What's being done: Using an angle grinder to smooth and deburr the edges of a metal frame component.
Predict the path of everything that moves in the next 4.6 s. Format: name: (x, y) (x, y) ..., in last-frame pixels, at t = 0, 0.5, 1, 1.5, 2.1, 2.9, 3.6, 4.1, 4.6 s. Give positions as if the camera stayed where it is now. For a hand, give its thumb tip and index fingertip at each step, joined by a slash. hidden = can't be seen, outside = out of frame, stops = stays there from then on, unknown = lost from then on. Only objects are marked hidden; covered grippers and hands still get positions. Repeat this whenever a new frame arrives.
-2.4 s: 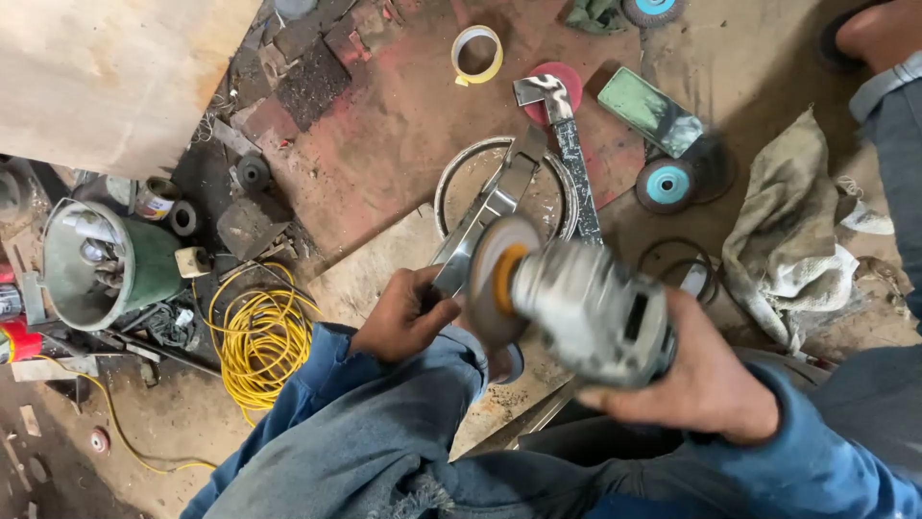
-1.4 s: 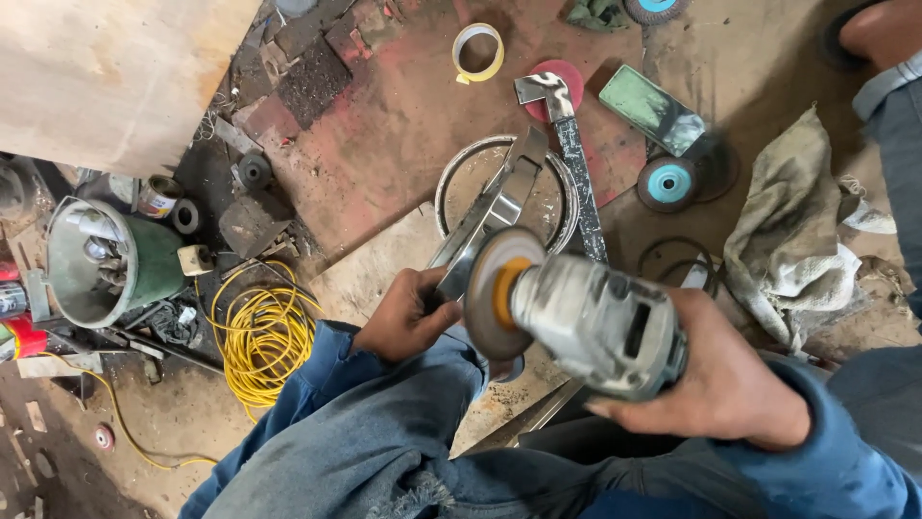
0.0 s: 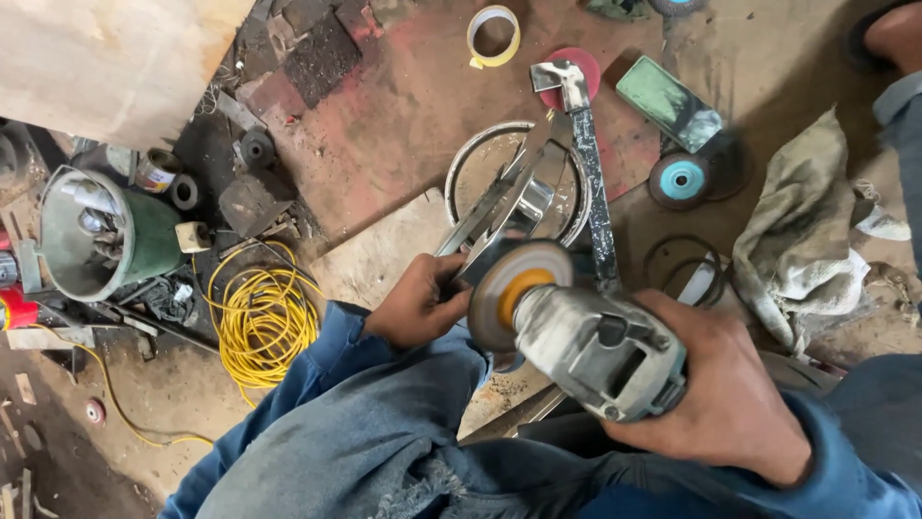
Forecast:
angle grinder: (583, 339) (582, 344) (577, 354) (568, 357) (573, 343) (582, 314) (581, 329) (582, 329) (558, 351)
right hand: (596, 407)/(608, 315) (595, 407)/(623, 308) (585, 414)/(618, 306) (579, 409)/(612, 327) (581, 388)/(607, 307) (585, 370)/(603, 290) (583, 394)/(599, 304) (584, 386)/(610, 301) (571, 398)/(597, 318)

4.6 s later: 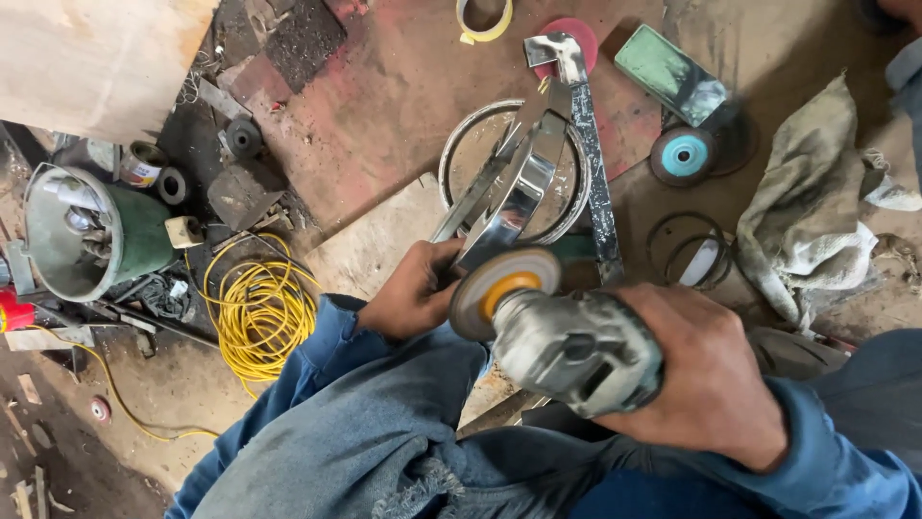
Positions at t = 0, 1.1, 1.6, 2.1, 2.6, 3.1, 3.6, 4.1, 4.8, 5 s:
angle grinder: (562, 340) (606, 285) (646, 243) (616, 271) (632, 251) (637, 257) (607, 302) (585, 327) (587, 323) (576, 334)
shiny steel frame with curved end: (514, 180) (498, 184) (494, 189) (493, 189) (496, 188) (499, 187) (506, 188) stops
left hand: (483, 285)/(494, 284) (486, 279)/(475, 295) (485, 276)/(453, 295) (488, 275)/(460, 304) (491, 272)/(461, 299) (490, 277)/(453, 299) (493, 286)/(488, 302) (487, 282)/(483, 294) (484, 281)/(485, 288) (490, 282)/(507, 270)
right hand: (577, 388)/(602, 305) (635, 373)/(631, 277) (660, 329)/(602, 258) (614, 376)/(591, 303) (613, 350)/(601, 278) (648, 354)/(607, 290) (616, 392)/(595, 271) (603, 396)/(609, 320) (593, 390)/(614, 291) (587, 397)/(607, 295)

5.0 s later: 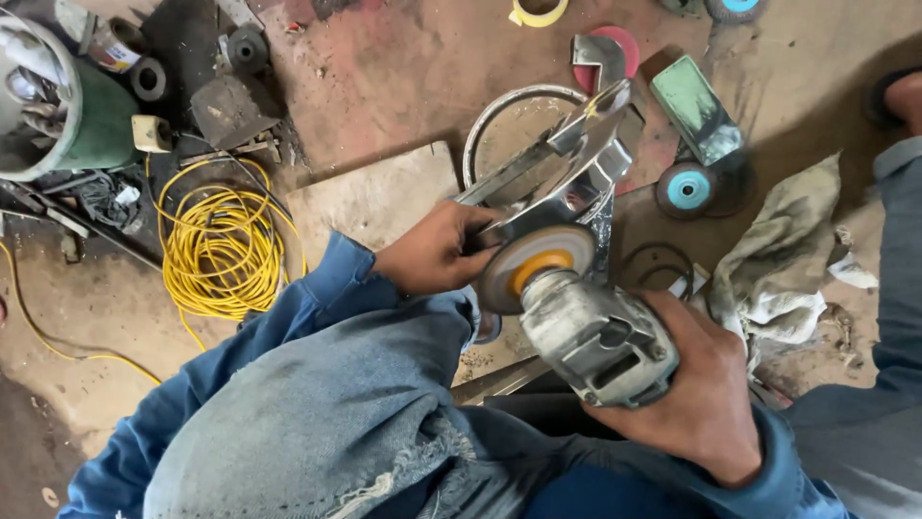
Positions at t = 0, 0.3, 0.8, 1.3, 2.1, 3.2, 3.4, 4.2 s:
angle grinder: (588, 324) (594, 327) (611, 321) (601, 322) (638, 306) (650, 264) (658, 261) (806, 362)
left hand: (519, 253)/(534, 247) (520, 256)/(520, 263) (514, 259)/(503, 265) (512, 255)/(508, 264) (516, 259)/(519, 264) (506, 255)/(487, 266) (514, 255)/(493, 266) (534, 281)/(548, 266)
right hand: (585, 388)/(627, 293) (589, 392)/(628, 303) (604, 389)/(637, 289) (600, 388)/(637, 296) (623, 395)/(650, 294) (599, 365)/(624, 280) (603, 362)/(629, 274) (748, 446)/(820, 398)

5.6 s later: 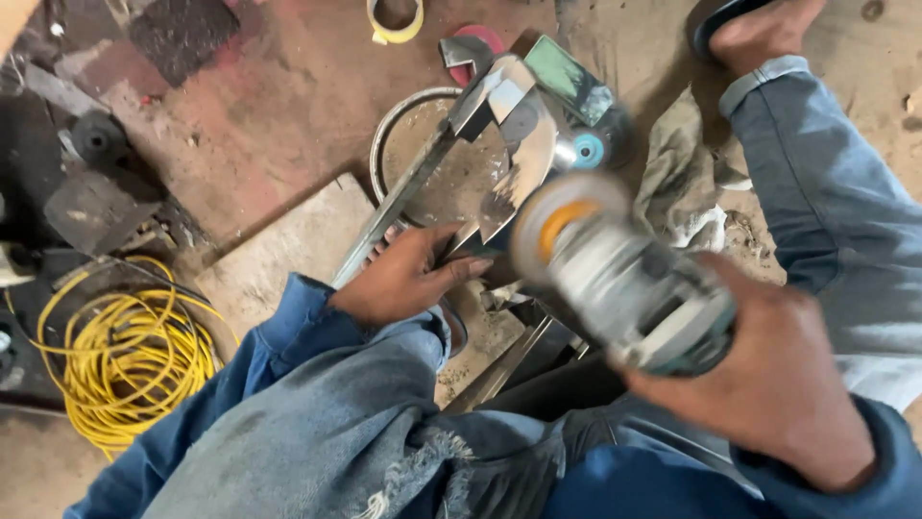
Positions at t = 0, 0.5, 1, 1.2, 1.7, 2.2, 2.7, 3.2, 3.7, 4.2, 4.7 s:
angle grinder: (627, 285) (598, 310) (610, 286) (581, 318) (577, 313) (599, 291) (578, 315) (619, 275) (624, 270) (595, 306) (602, 293)
shiny steel frame with curved end: (487, 156) (488, 149) (480, 151) (482, 150) (483, 148) (479, 148) (483, 149) (474, 150) (466, 163) (466, 163) (488, 146)
left hand: (490, 263)/(503, 249) (482, 259)/(488, 259) (483, 263)/(488, 258) (479, 263)/(491, 255) (480, 262)/(492, 246) (486, 264)/(489, 249) (478, 263)/(485, 260) (481, 266)/(482, 264) (475, 275)/(439, 285) (474, 272)/(459, 286) (481, 277)/(488, 258)
right hand: (624, 373)/(661, 269) (613, 389)/(634, 277) (619, 367)/(647, 293) (602, 394)/(627, 309) (590, 384)/(635, 296) (614, 380)/(669, 250) (598, 390)/(630, 272) (629, 349)/(641, 261) (660, 371)/(640, 276) (626, 386)/(635, 279) (605, 360)/(651, 263)

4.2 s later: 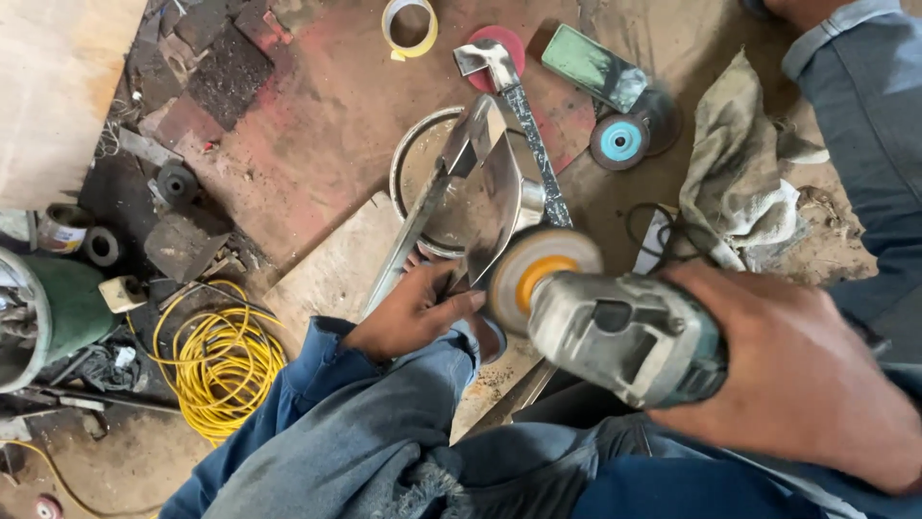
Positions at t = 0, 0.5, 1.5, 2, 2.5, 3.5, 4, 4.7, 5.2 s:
angle grinder: (612, 324) (619, 311) (617, 320) (620, 322) (674, 257) (621, 319) (760, 156) (786, 203) (804, 202)
shiny steel frame with curved end: (468, 187) (490, 167) (490, 166) (488, 162) (474, 174) (470, 178) (467, 189) (419, 240) (459, 239)
left hand: (484, 296)/(472, 309) (493, 298)/(501, 277) (490, 301)/(484, 295) (488, 300)/(479, 294) (482, 307)/(462, 306) (482, 308)/(458, 304) (470, 312)/(470, 299) (415, 318)/(388, 331) (412, 295)/(391, 299)
right hand: (647, 409)/(655, 294) (624, 382)/(671, 278) (628, 375)/(666, 287) (637, 388)/(659, 289) (700, 357)/(700, 251) (636, 381)/(669, 270) (721, 253)/(751, 179) (772, 229)/(762, 225) (768, 244)/(766, 197)

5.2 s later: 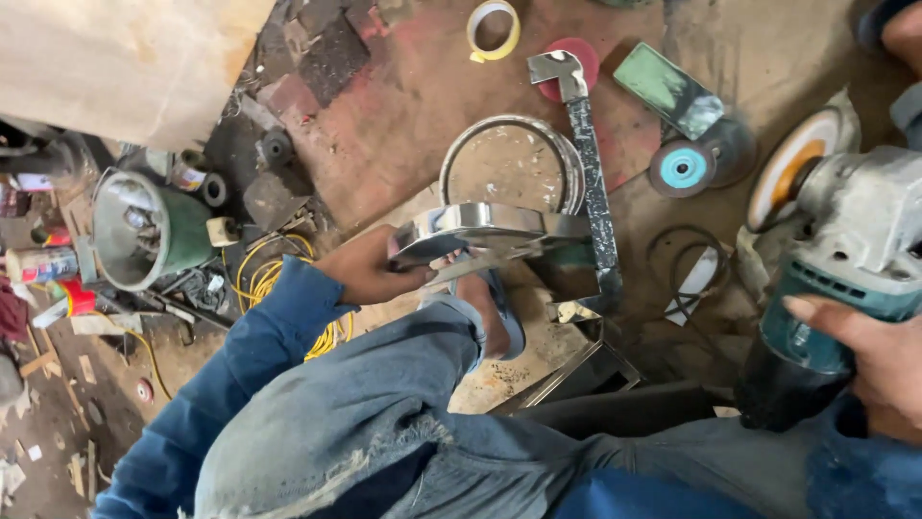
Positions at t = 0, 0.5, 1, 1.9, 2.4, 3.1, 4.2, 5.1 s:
angle grinder: (843, 259) (810, 257) (826, 250) (772, 186) (778, 186) (775, 192) (730, 186) (694, 245)
shiny steel frame with curved end: (483, 234) (484, 266) (519, 178) (526, 187) (515, 164) (501, 184) (497, 198) (491, 186)
left hand: (431, 275)/(412, 274) (430, 293)/(410, 293) (485, 160)/(465, 145) (467, 183)/(454, 173) (463, 158)/(450, 126) (450, 179)/(437, 168) (462, 291)/(454, 270) (441, 258)/(434, 260)
right hand: (792, 296)/(806, 247) (767, 303)/(778, 259) (784, 288)/(798, 245) (737, 205)/(782, 213) (742, 202)/(777, 208) (739, 200)/(779, 214) (707, 189)/(721, 189) (651, 319)/(685, 247)

